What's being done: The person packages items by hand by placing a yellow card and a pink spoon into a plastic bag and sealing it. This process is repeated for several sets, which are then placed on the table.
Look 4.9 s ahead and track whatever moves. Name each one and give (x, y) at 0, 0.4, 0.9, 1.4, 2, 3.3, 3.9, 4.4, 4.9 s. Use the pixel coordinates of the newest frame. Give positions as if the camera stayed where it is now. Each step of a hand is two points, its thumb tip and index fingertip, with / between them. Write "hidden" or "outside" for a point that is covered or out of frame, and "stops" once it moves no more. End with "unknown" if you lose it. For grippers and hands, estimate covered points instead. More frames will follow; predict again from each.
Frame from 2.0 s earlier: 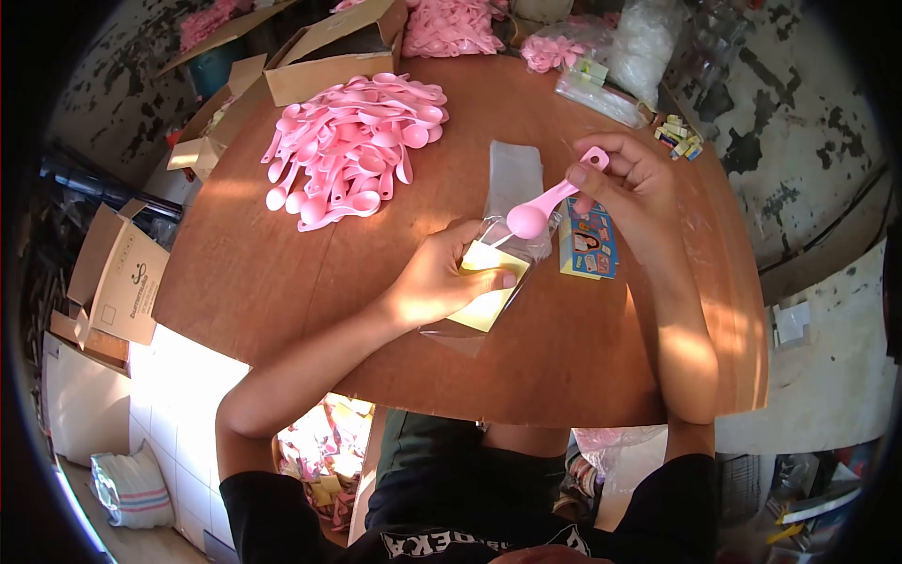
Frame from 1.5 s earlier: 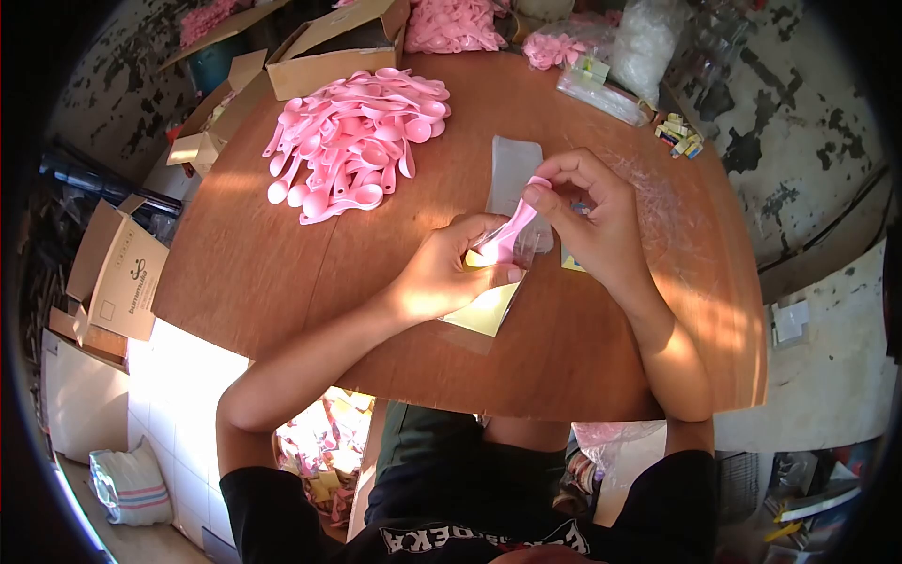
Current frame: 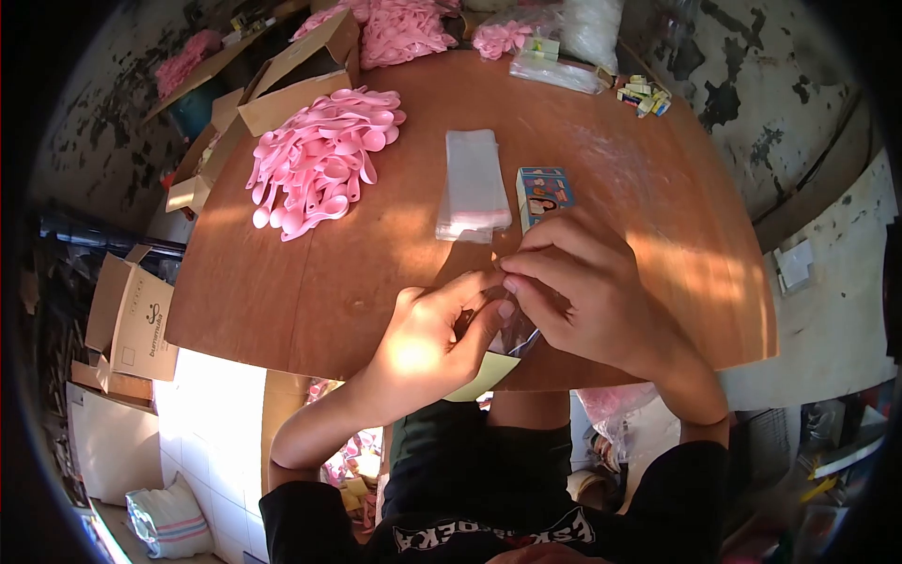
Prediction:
pink plastic spoon: hidden hidden (453, 332) (421, 316) (410, 319) (447, 197) hidden hidden (450, 259)
clear plastic bag: (505, 338) (524, 354) (473, 320) (430, 313) (428, 321) (455, 204) (456, 279) (453, 278) (466, 290)
yellow card: (483, 375) (509, 381) (469, 367) (451, 348) (445, 355) (452, 220) (456, 303) (450, 296) (467, 314)
left hand: (499, 311)/(507, 281) (501, 338)/(531, 310) (434, 321)/(438, 272) (396, 299)/(389, 257) (391, 298)/(384, 269) (430, 279)/(365, 199) (444, 258)/(453, 235) (426, 243)/(441, 229) (430, 262)/(448, 243)
right hand: (525, 278)/(527, 270) (547, 292)/(549, 288) (655, 187)/(663, 192) (612, 213)/(624, 183) (603, 226)/(610, 184) (468, 173)/(467, 166) (448, 219)/(442, 216) (478, 247)/(470, 227) (500, 250)/(489, 233)

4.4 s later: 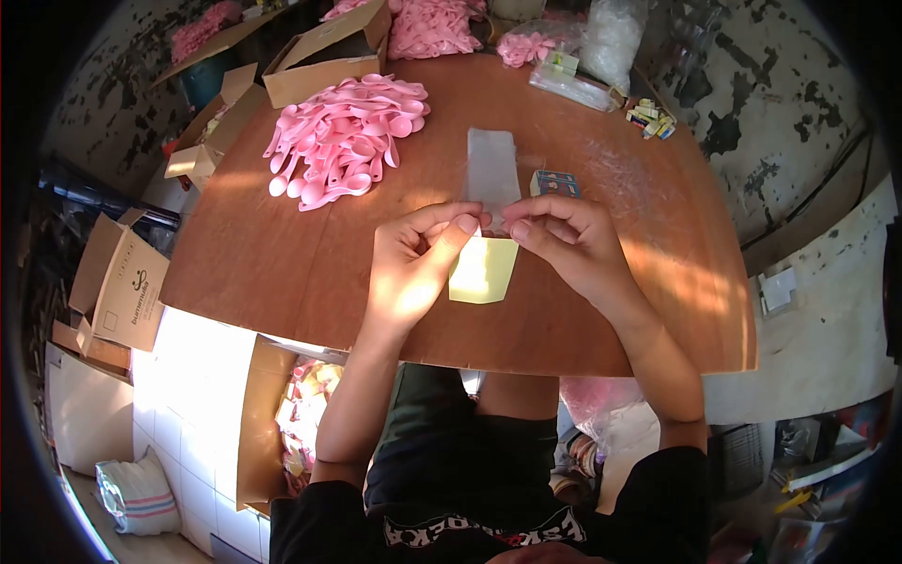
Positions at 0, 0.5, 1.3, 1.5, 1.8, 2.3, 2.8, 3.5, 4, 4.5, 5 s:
pink plastic spoon: hidden (482, 238) (480, 258) hidden hidden hidden hidden hidden hidden hidden hidden
clear plastic bag: (486, 254) (494, 267) (491, 288) (466, 367) hidden hidden hidden hidden hidden hidden hidden
yellow card: (482, 269) (493, 289) (487, 298) (457, 375) hidden hidden hidden hidden hidden hidden hidden
clear plastic bag: hidden hidden hidden hidden hidden (486, 176) (498, 174) (470, 259) (477, 262) (499, 282) (508, 286)
yellow card: hidden hidden hidden hidden hidden hidden hidden (555, 198) (553, 199) (538, 224) (542, 224)
left hand: (469, 218)/(478, 209) (465, 238)/(481, 224) (472, 281)/(472, 259) (446, 378)/(444, 350) (353, 421)/(345, 394) (449, 411)/(470, 390) (479, 250)/(473, 219) (455, 261)/(454, 240) (460, 253)/(461, 227) (483, 272)/(493, 247) (489, 278)/(495, 249)
right hand: (514, 228)/(505, 211) (527, 235)/(518, 220) (527, 278)/(515, 265) (520, 300)/(506, 277) (499, 234)/(496, 214) (493, 197)/(494, 199) (523, 200)/(520, 197) (566, 235)/(565, 216) (573, 225)/(571, 219) (590, 216)/(584, 203) (585, 221)/(583, 206)

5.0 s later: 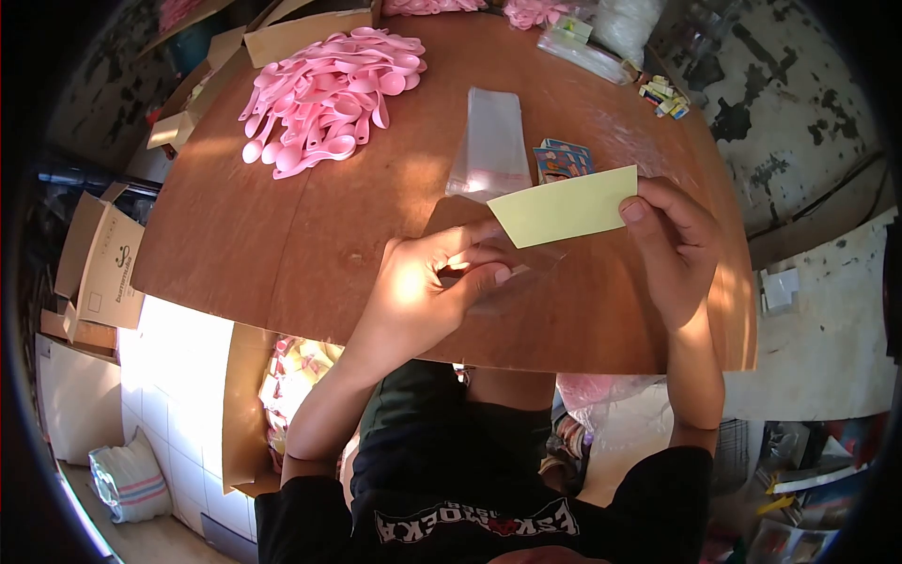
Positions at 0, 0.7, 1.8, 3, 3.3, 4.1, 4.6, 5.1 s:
clear plastic bag: (517, 279) (520, 275) (436, 289) (489, 292) (507, 298) (509, 309) (535, 341) (502, 288)
yellow card: (565, 207) (516, 284) (433, 315) (475, 321) (491, 332) hidden hidden (486, 348)
pink plastic spoon: hidden hidden hidden (534, 230) (533, 246) (513, 311) (530, 353) (501, 303)
left hand: (494, 268)/(503, 232) (520, 266)/(529, 231) (443, 296)/(422, 239) (491, 311)/(479, 237) (509, 303)/(497, 235) (491, 304)/(496, 276) (497, 337)/(520, 309) (452, 274)/(459, 223)
right hand: (619, 209)/(617, 191) (557, 274)/(546, 249) (398, 59)/(395, 45) (586, 186)/(585, 172) (577, 205)/(579, 189) (530, 272)/(531, 253) (571, 298)/(571, 294) (666, 163)/(668, 149)

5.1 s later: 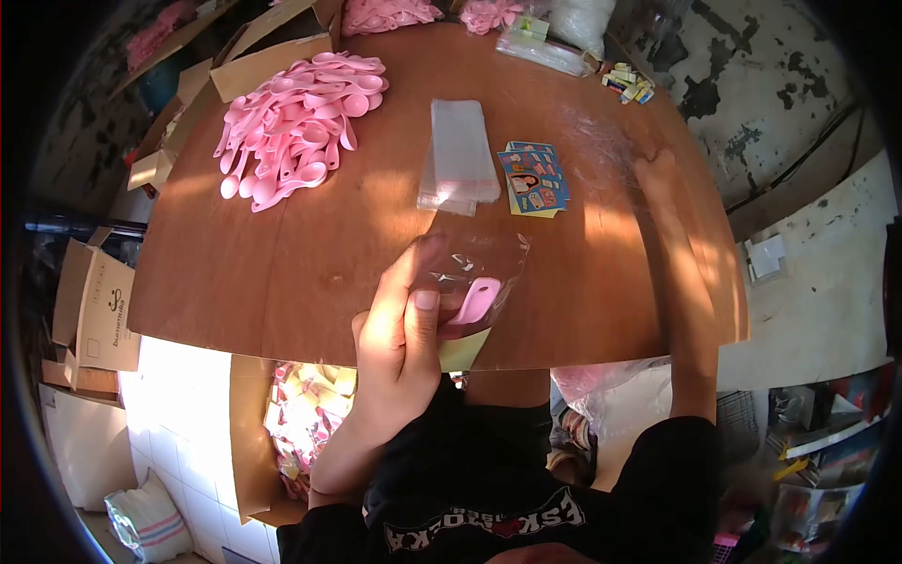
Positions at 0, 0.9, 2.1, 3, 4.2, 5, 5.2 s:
clear plastic bag: (472, 293) (545, 251) (455, 281) (451, 306) hidden hidden hidden
yellow card: (464, 351) (529, 275) (458, 318) (449, 323) hidden hidden hidden
pink plastic spoon: (472, 307) (562, 245) (469, 264) (464, 272) hidden hidden hidden
clear plastic bag: hidden hidden hidden hidden (453, 152) (462, 141) (427, 207)
left hand: (422, 286)/(425, 237) (502, 275)/(456, 185) (413, 255)/(420, 240) (409, 269)/(422, 262) (337, 432)/(318, 395) (424, 224)/(417, 163) (433, 265)/(419, 188)
right hand: (632, 149)/(633, 135) (567, 218)/(554, 193) (480, 245)/(468, 243) (488, 264)/(468, 261) (469, 186)/(468, 176) (494, 126)/(501, 125) (458, 249)/(459, 238)

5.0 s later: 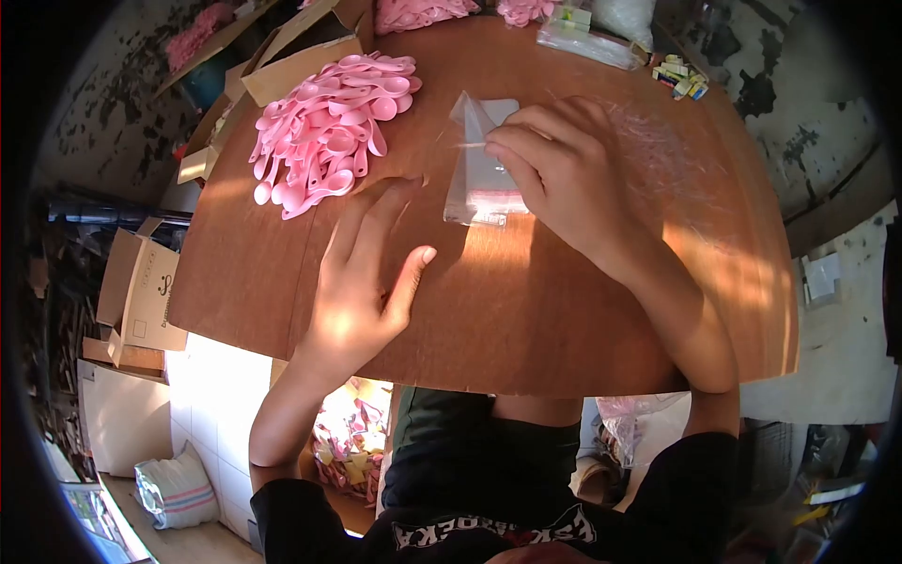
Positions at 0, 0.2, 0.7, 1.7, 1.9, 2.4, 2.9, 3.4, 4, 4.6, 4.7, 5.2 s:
clear plastic bag: (476, 152) (433, 231) (452, 306) (465, 290) (492, 316) (485, 333) (482, 361) (432, 311) (433, 311) (451, 318) (463, 337) (488, 331)
yellow card: hidden hidden (565, 189) (602, 194) (513, 236) (483, 332) (467, 376) (423, 354) (422, 350) (438, 357) (454, 367) (474, 365)
pink plastic spoon: hidden hidden hidden hidden hidden hidden hidden hidden (385, 135) (526, 243) (520, 239) (489, 279)
left hand: (431, 249)/(417, 185) (440, 293)/(410, 218) (425, 308)/(411, 278) (445, 291)/(432, 252) (463, 309)/(457, 261) (485, 329)/(487, 284) (478, 337)/(485, 310) (441, 334)/(421, 282) (439, 333)/(422, 285) (462, 338)/(442, 286) (479, 349)/(462, 291) (496, 345)/(481, 286)
right hand: (511, 135)/(519, 133) (463, 281)/(465, 268) (583, 227)/(574, 194) (651, 204)/(647, 183) (586, 230)/(582, 206) (525, 304)/(521, 284) (505, 357)/(490, 342) (386, 149)/(383, 139) (377, 137)/(382, 134) (531, 224)/(554, 136) (527, 236)/(561, 145) (503, 267)/(511, 207)

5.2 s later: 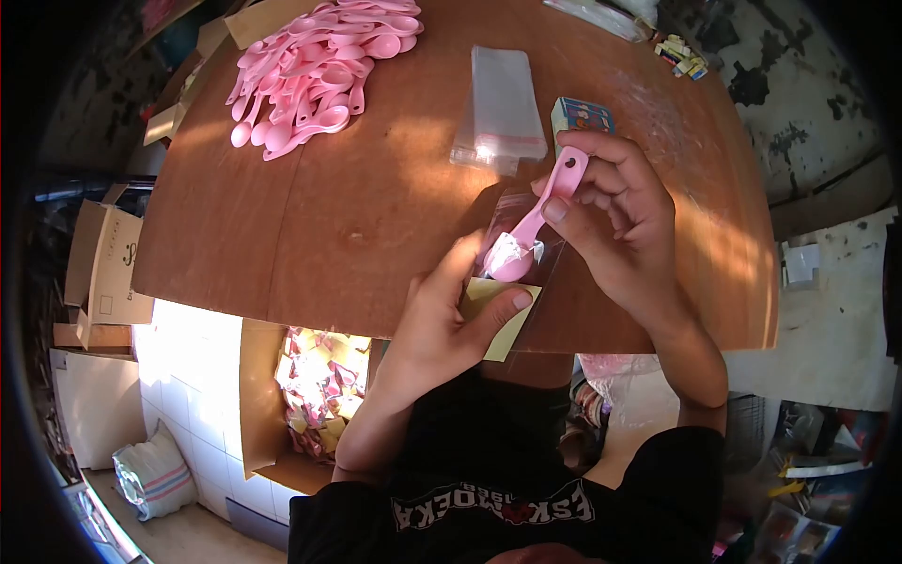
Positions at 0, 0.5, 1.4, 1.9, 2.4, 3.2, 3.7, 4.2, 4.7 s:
clear plastic bag: (512, 279) (577, 253) (542, 335) (553, 335) (551, 304) (537, 209) (543, 258) (512, 255) (510, 262)
yellow card: (499, 317) (541, 284) (514, 386) (519, 369) (525, 347) (536, 236) (515, 310) (508, 286) (508, 292)
pink plastic spoon: (534, 219) (607, 230) (522, 328) hidden hidden (520, 198) (506, 236) (492, 230) (485, 234)
left hand: (522, 295)/(507, 229) (524, 306)/(469, 206) (535, 278)/(547, 252) (523, 319)/(546, 298) (485, 282)/(477, 241) (536, 265)/(483, 147) (524, 246)/(525, 221) (483, 212)/(490, 189) (467, 218)/(484, 195)
right hand: (553, 205)/(563, 144) (663, 214)/(650, 177) (582, 261)/(564, 234) (595, 291)/(593, 283) (681, 134)/(680, 122) (572, 206)/(568, 188) (564, 219)/(549, 203) (561, 218)/(542, 201) (552, 224)/(535, 209)

